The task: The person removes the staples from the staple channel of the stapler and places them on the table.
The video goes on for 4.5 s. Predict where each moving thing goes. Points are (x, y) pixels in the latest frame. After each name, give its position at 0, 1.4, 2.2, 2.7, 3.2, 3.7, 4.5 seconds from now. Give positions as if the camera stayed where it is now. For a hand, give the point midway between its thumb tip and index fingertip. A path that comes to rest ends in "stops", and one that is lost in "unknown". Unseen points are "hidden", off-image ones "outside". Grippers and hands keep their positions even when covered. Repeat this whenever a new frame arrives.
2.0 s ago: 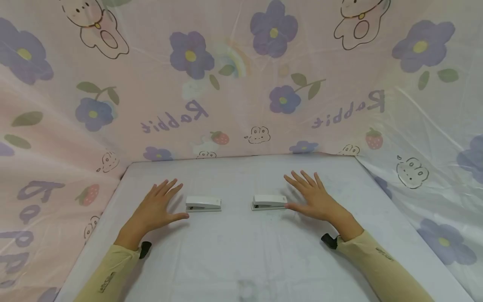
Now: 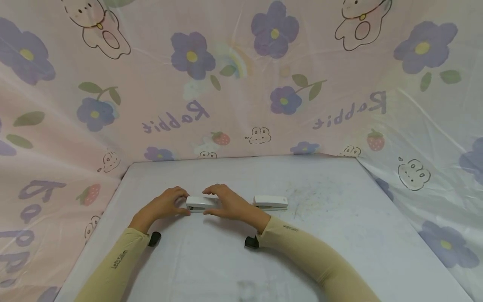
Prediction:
white stapler: (202, 203) (200, 203) (203, 202) (207, 203) (209, 204) (213, 201) (212, 201)
right hand: (204, 204) (197, 204) (203, 197) (214, 196) (223, 195) (236, 192) (232, 192)

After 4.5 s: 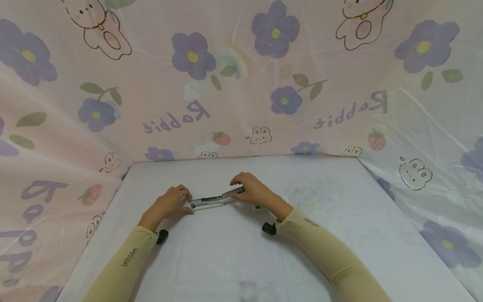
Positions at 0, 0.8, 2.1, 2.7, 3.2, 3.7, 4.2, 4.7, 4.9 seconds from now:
white stapler: (213, 200) (206, 202) stops
strip of silver staples: (197, 200) (197, 200) (197, 201) (197, 201) (196, 201) (197, 201) (197, 202) (201, 205) (202, 210)
right hand: (233, 192) (208, 204) (203, 205) (202, 202) (199, 200) (201, 200) (202, 201) (207, 205) (207, 210)

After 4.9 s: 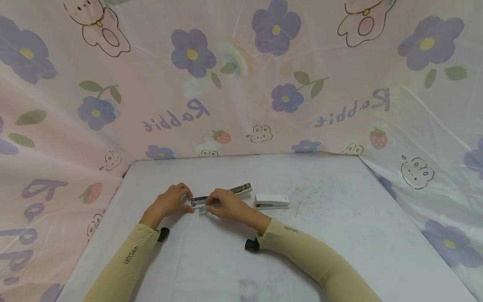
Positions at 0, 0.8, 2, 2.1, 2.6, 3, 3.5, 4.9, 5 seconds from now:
strip of silver staples: (202, 209) (209, 215) stops
left hand: (194, 208) (194, 208) (194, 202) (195, 201) (219, 203) (237, 207) (251, 207) (258, 208) (258, 208)
right hand: (208, 208) (214, 216) (224, 210) (227, 208) (250, 197) (262, 197) (265, 199) stops

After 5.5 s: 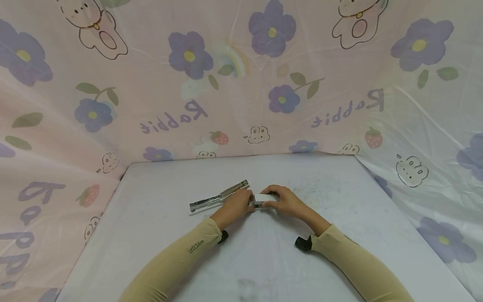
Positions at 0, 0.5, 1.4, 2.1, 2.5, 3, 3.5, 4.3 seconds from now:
white stapler: (265, 200) (267, 200) (269, 201) (273, 202) (275, 201) (278, 201) stops
right hand: (264, 202) (266, 197) (274, 192) (287, 190) (297, 189) (305, 192) (309, 197) (300, 192)

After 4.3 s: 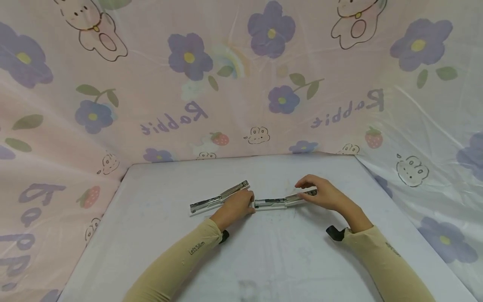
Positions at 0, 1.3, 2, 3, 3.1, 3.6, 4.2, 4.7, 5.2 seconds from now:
white stapler: (279, 202) (272, 202) (273, 203) (272, 202) (272, 202) (271, 202) (267, 203) (268, 202) (272, 203)
right hand: (300, 193) (269, 205) (268, 206) (268, 203) (268, 203) (265, 202) (262, 201) (265, 201) (270, 203)

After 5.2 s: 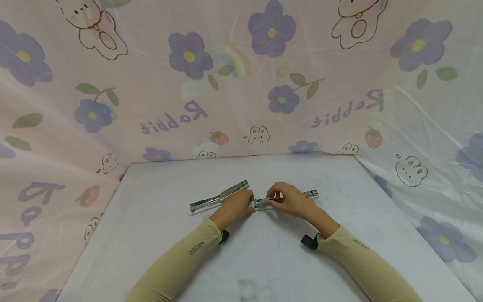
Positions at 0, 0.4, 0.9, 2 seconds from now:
strip of silver staples: (263, 202) (266, 207) (267, 214) (270, 216)
right hand: (270, 202) (272, 208) (273, 215) (276, 218)

